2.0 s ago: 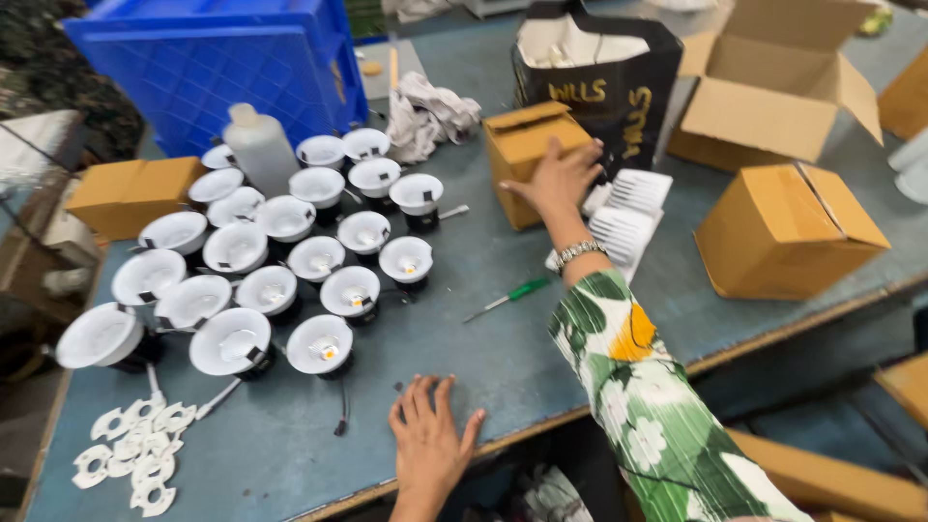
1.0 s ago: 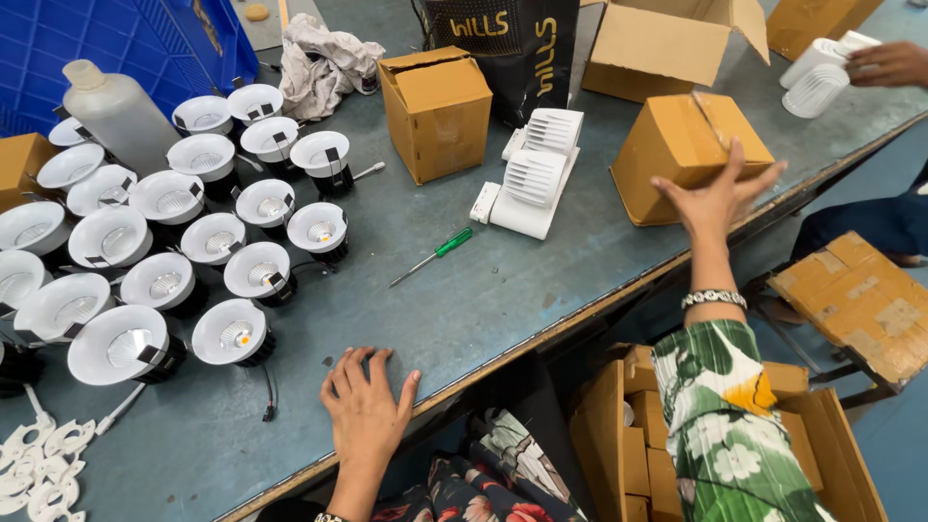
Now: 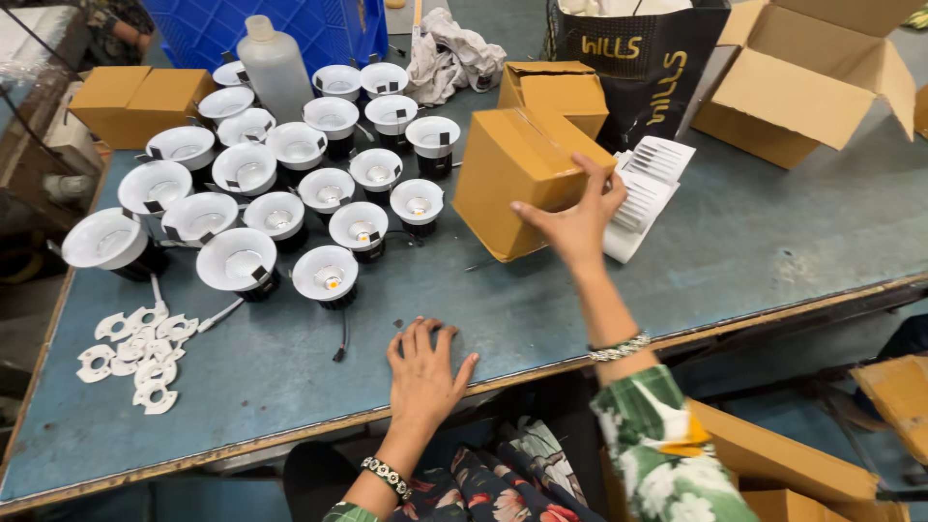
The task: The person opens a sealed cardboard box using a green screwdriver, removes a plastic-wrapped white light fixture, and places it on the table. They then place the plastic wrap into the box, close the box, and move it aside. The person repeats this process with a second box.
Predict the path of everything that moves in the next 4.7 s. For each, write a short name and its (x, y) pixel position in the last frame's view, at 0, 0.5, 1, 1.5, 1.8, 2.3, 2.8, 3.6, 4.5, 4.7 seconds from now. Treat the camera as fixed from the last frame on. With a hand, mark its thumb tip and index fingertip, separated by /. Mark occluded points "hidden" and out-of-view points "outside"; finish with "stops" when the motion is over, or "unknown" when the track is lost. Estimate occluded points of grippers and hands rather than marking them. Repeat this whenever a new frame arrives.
small brown cardboard box with slit tape: (529, 181) (538, 160) (576, 169) (562, 175) stops
white finned track light fixture: (635, 210) (635, 210) (635, 210) (674, 216) (676, 224) (799, 225) (821, 226) stops
white finned track light fixture: (657, 161) (657, 161) (657, 161) (657, 161) (657, 161) (657, 161) (657, 161) hidden (709, 267) (709, 267)
left hand: (474, 356)/(450, 329) (472, 355)/(449, 327) (476, 356)/(453, 329) (475, 360)/(452, 334) (473, 359)/(451, 333) (467, 360)/(446, 333) (466, 364)/(446, 336) (463, 357)/(443, 333) (472, 370)/(465, 358) (473, 373)/(468, 362)
right hand: (519, 205)/(584, 156) (508, 175)/(577, 147) (544, 202)/(608, 161) (633, 222)/(699, 192) (665, 235)/(717, 202) (785, 234)/(853, 211) (679, 207)/(748, 173) unknown

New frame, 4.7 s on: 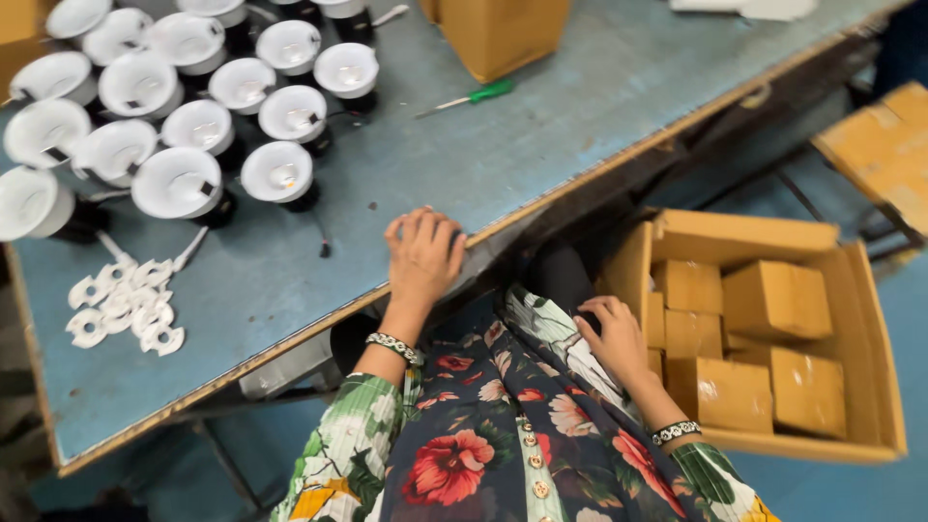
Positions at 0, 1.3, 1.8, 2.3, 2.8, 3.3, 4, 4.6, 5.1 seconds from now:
small brown cardboard box with shiny clear tape: (725, 394) (725, 394) (725, 394) (725, 394) (736, 389) (740, 384) (765, 338) (523, 122) (515, 100)
left hand: (460, 236)/(452, 227) (483, 273)/(479, 260) (467, 284)/(469, 272) (541, 232)/(536, 223) (570, 228)/(542, 190) (562, 224)/(539, 187) (586, 206)/(563, 160) (472, 196)/(450, 146) (460, 156)/(439, 118)
right hand: (576, 313)/(581, 302) (665, 250)/(663, 217) (638, 282)/(653, 256) (719, 346)/(762, 363) (748, 385)/(809, 403) (701, 389)/(777, 381) (800, 363)/(781, 354) (656, 146)/(621, 134) (536, 202)/(555, 147)

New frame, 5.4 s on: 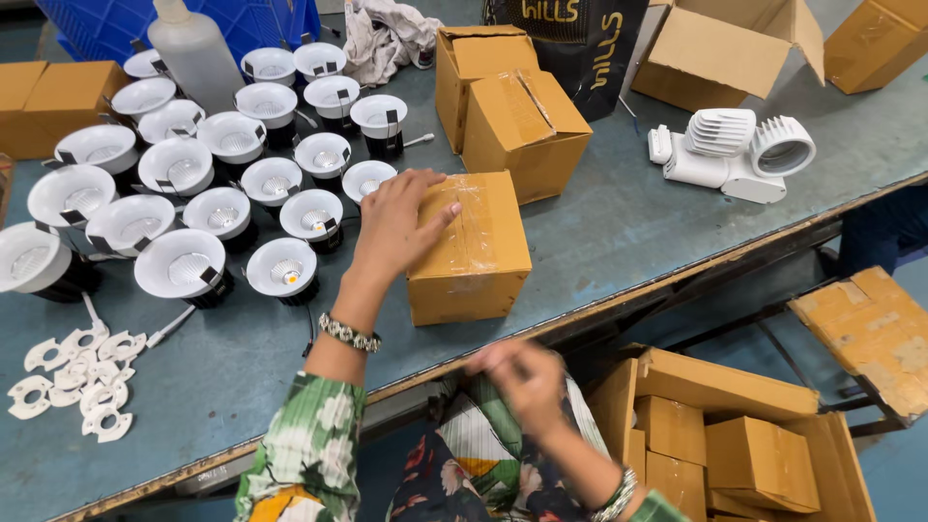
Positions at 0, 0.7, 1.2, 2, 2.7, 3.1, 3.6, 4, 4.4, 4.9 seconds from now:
small brown cardboard box with shiny clear tape: (465, 246) (442, 281) (467, 284) (451, 283) (451, 281) (452, 278) (458, 288) (457, 283) (459, 290) (456, 295)
green-handled screwdriver: (494, 231) (487, 224) (563, 226) (482, 214) (500, 227) (492, 228) (515, 236) (513, 244) (517, 237) (522, 257)
left hand: (454, 212)/(439, 180) (429, 271)/(387, 221) (405, 258)/(415, 239) (400, 254)/(416, 241) (399, 256)/(414, 242) (399, 255)/(416, 241) (395, 255)/(414, 243) (392, 253)/(413, 240) (432, 238)/(431, 226) (499, 234)/(491, 201)
right hand: (489, 358)/(482, 353) (503, 233)/(507, 221) (630, 218)/(624, 199) (530, 194)/(495, 197) (528, 215)/(521, 211) (503, 227)/(501, 222) (532, 211)/(524, 217) (535, 225)/(527, 230) (538, 211)/(528, 216) (536, 228)/(531, 236)

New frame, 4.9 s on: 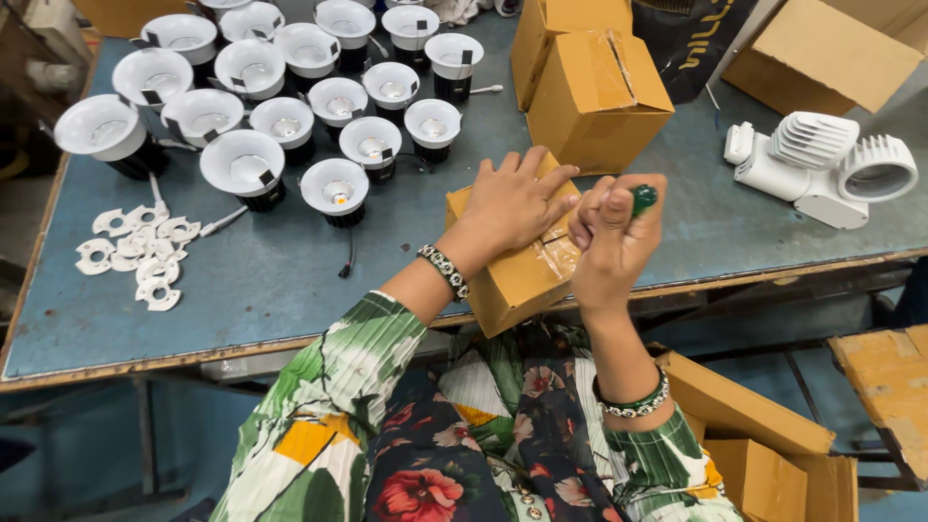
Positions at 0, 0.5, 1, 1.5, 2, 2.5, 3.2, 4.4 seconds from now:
small brown cardboard box with shiny clear tape: (515, 249) (529, 255) (528, 239) (527, 235) (526, 238) (532, 241) (526, 244) (495, 244)
green-handled screwdriver: (602, 220) (644, 317) (581, 182) (585, 188) (587, 184) (588, 187) (585, 188) (697, 250)
left hand: (570, 201)/(570, 167) (576, 204)/(576, 174) (559, 263)/(562, 247) (562, 303)/(552, 256) (566, 280)/(540, 256) (519, 281)/(487, 275) (513, 254)/(495, 222) (542, 231)/(543, 184)
right hand: (626, 193)/(614, 204) (634, 304)/(626, 313) (586, 192)/(593, 169) (579, 200)/(588, 176) (580, 196)/(589, 176) (582, 199)/(592, 173) (574, 206)/(586, 181) (758, 256)/(728, 246)

